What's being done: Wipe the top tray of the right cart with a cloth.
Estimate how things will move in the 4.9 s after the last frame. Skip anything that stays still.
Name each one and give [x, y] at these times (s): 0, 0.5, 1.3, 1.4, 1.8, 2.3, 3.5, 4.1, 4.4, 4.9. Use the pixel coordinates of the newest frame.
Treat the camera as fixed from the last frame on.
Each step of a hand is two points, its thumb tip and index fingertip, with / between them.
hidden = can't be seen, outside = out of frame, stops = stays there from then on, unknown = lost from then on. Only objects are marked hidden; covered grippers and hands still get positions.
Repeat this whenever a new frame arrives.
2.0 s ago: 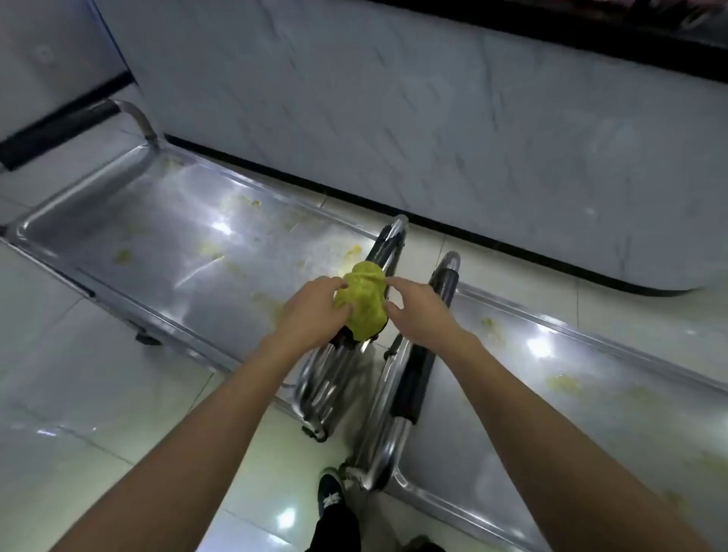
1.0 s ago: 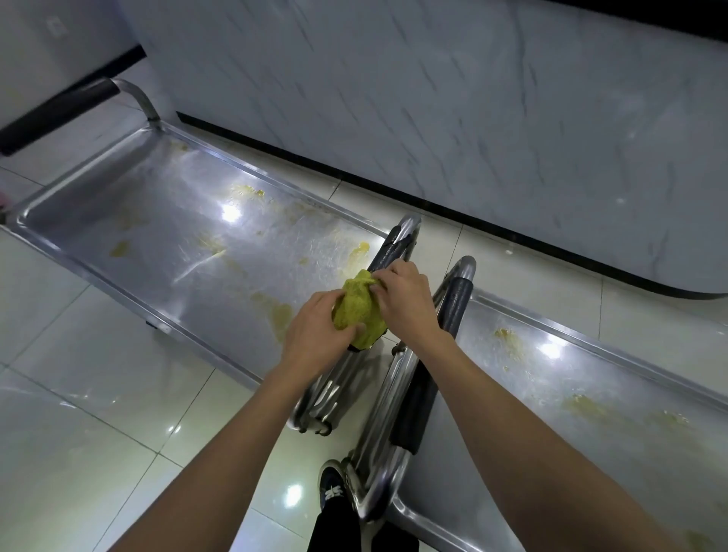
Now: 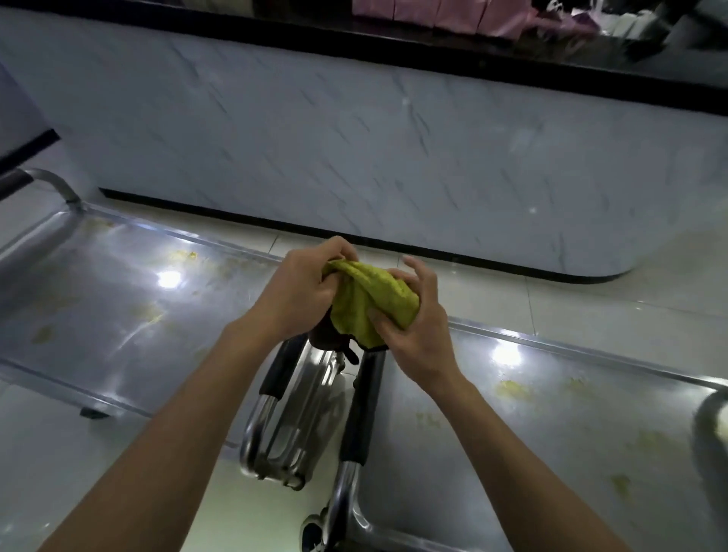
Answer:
yellow-green cloth with dark backing: [366, 303] [446, 336] [516, 340] [516, 345] [515, 365] [495, 364] [442, 357] [430, 350] [406, 337] [431, 345]
left hand: [334, 272]/[354, 267] [418, 299]/[440, 296] [471, 352]/[487, 341] [481, 345]/[488, 335] [496, 366]/[505, 339] [492, 381]/[489, 344] [424, 383]/[416, 367] [407, 384]/[408, 376] [399, 394]/[400, 381] [406, 392]/[398, 388]
right hand: [369, 309]/[398, 261] [466, 330]/[472, 309] [558, 352]/[544, 320] [553, 354]/[540, 323] [548, 374]/[528, 346] [516, 378]/[514, 352] [445, 355]/[442, 349] [419, 360]/[420, 336] [394, 346]/[391, 325] [421, 356]/[420, 333]

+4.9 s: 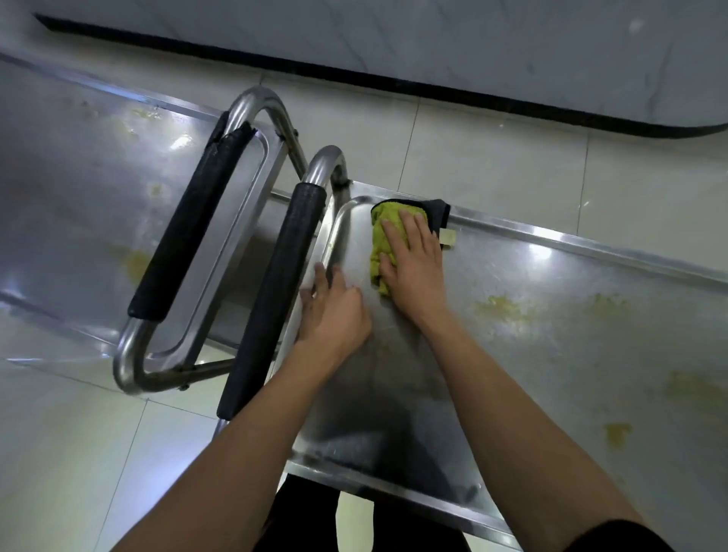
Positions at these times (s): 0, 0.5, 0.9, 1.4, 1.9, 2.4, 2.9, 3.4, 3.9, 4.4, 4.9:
yellow-green cloth with dark backing: [404, 239] [522, 262] [604, 280] [582, 292] [474, 286] [404, 279] [363, 271] [482, 306] [619, 347] [567, 352] [444, 338]
left hand: [356, 303]/[354, 294] [456, 297]/[447, 286] [463, 296]/[448, 292] [452, 306]/[448, 285] [368, 325]/[366, 306] [339, 330]/[339, 312] [338, 332]/[340, 310] [432, 353]/[427, 331] [484, 350]/[468, 337] [458, 356]/[456, 339] [353, 388]/[352, 366]
right hand: [386, 255]/[389, 222] [504, 272]/[514, 238] [584, 287]/[599, 256] [556, 302]/[565, 272] [454, 302]/[464, 264] [384, 290]/[392, 258] [350, 283]/[349, 256] [469, 316]/[471, 284] [604, 357]/[607, 325] [544, 371]/[549, 330] [423, 359]/[430, 321]

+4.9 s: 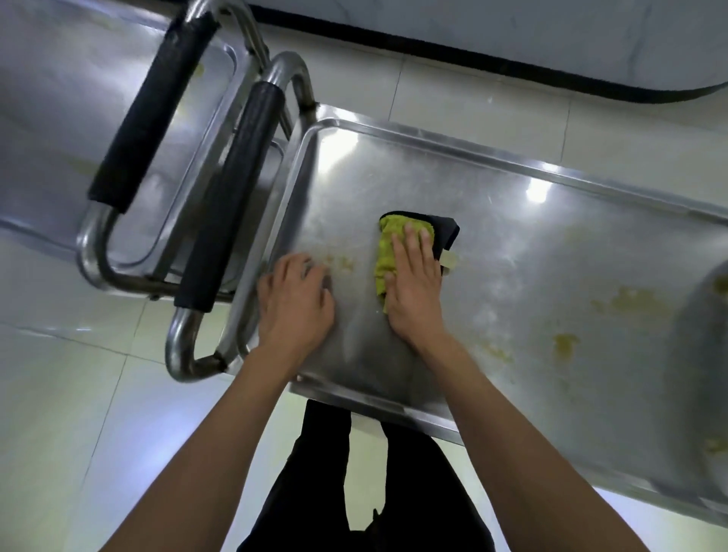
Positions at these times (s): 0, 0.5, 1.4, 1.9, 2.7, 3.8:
yellow-green cloth with dark backing: [411, 248] [284, 237] [460, 299] [547, 332] [395, 330] [224, 281]
left hand: [321, 294]/[321, 277] [267, 316]/[271, 292] [390, 338]/[382, 322] [401, 344]/[395, 328] [267, 374]/[273, 357] [236, 404]/[229, 371]
right hand: [391, 269]/[398, 232] [274, 266]/[264, 232] [444, 315]/[448, 278] [525, 344]/[534, 310] [376, 366]/[381, 317] [216, 309]/[206, 280]

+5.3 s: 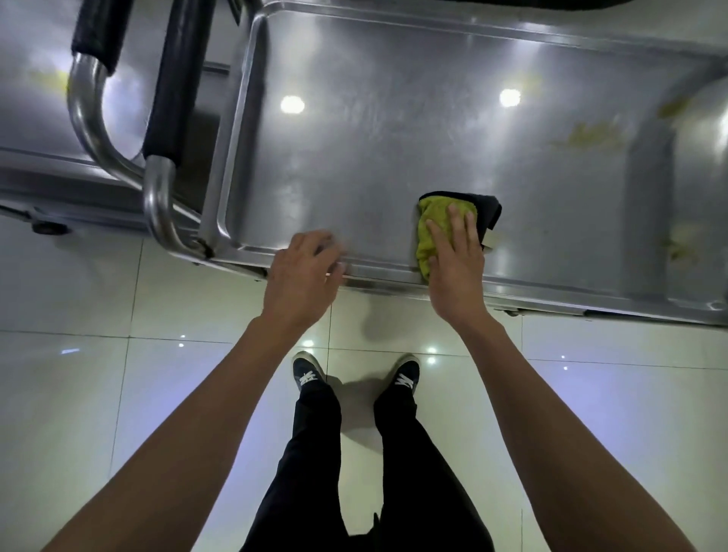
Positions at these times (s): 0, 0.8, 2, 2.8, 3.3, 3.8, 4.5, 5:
yellow-green cloth with dark backing: [453, 230] [262, 203] [453, 227] [504, 231] [666, 260] [702, 267] [525, 170] [522, 151]
left hand: [339, 267]/[340, 253] [222, 303]/[242, 272] [403, 266]/[400, 260] [461, 256]/[454, 241] [571, 276]/[564, 258] [569, 282]/[569, 253] [458, 232]/[460, 210] [480, 211]/[471, 205]
right hand: [437, 258]/[431, 218] [251, 234]/[239, 200] [450, 256]/[437, 216] [487, 251]/[487, 210] [648, 273]/[650, 232] [674, 272]/[684, 237] [505, 187]/[503, 158] [507, 168]/[499, 140]

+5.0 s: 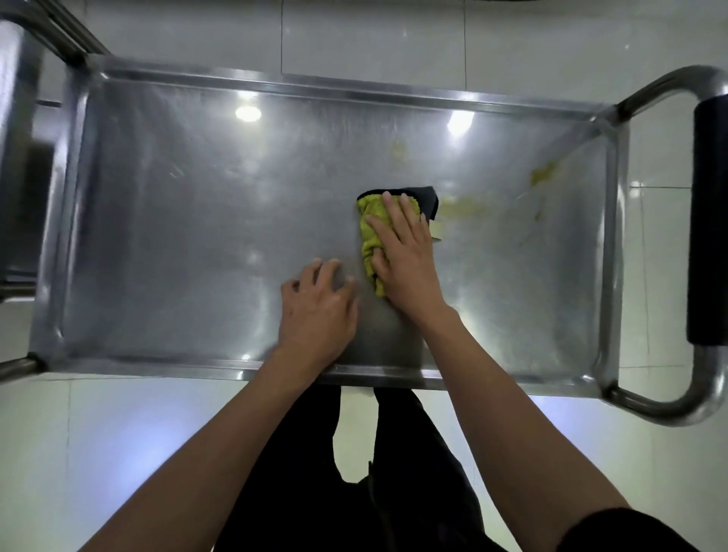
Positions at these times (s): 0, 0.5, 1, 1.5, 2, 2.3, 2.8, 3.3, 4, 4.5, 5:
yellow-green cloth with dark backing: [394, 231] [593, 255] [575, 234] [409, 172] [366, 158] [484, 174] [617, 180] [491, 139] [362, 103] [577, 124] [609, 168]
left hand: [350, 300]/[345, 288] [480, 300]/[476, 274] [482, 297]/[479, 267] [342, 257]/[343, 247] [333, 262]/[337, 252] [396, 234]/[390, 217] [449, 233]/[445, 204] [389, 202]/[384, 178] [337, 218]/[337, 187] [495, 227]/[495, 201] [506, 257]/[518, 211]
right hand: [378, 250]/[370, 219] [572, 265]/[576, 233] [554, 242]/[562, 211] [388, 185]/[388, 152] [355, 174]/[344, 147] [469, 187]/[462, 159] [600, 187]/[605, 160] [471, 144]/[472, 118] [352, 118]/[340, 92] [561, 126]/[569, 101] [590, 171]/[613, 140]

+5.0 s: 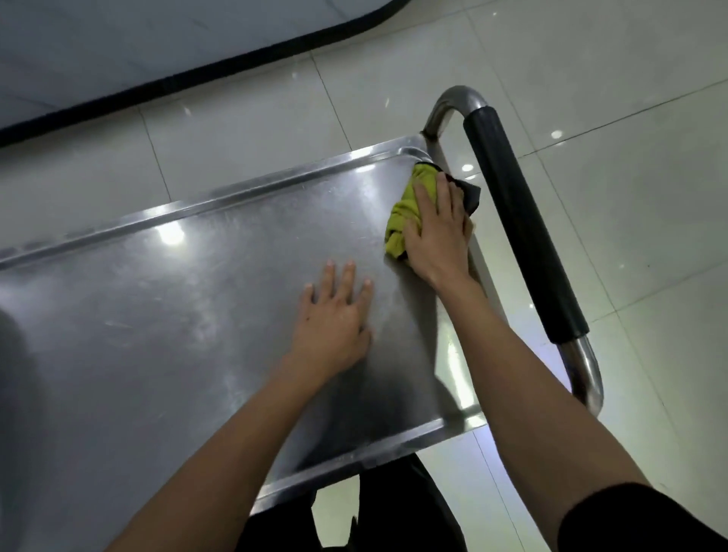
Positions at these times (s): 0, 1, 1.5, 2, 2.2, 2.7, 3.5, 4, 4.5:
yellow-green cloth with dark backing: [428, 209] [468, 388] [409, 206] [392, 187] [424, 272] [432, 420] [377, 280] [321, 173] [370, 353]
left hand: [370, 328]/[366, 277] [373, 337]/[369, 288] [372, 332]/[366, 281] [371, 327]/[360, 275] [368, 325]/[363, 272] [350, 345]/[338, 285] [307, 334]/[289, 273] [304, 327]/[278, 269] [291, 340]/[275, 274]
right hand: [411, 219]/[420, 182] [449, 384]/[470, 361] [385, 212]/[396, 188] [369, 193]/[380, 170] [402, 279]/[414, 254] [407, 423]/[426, 395] [356, 286]/[366, 257] [295, 180]/[304, 156] [343, 360]/[358, 334]

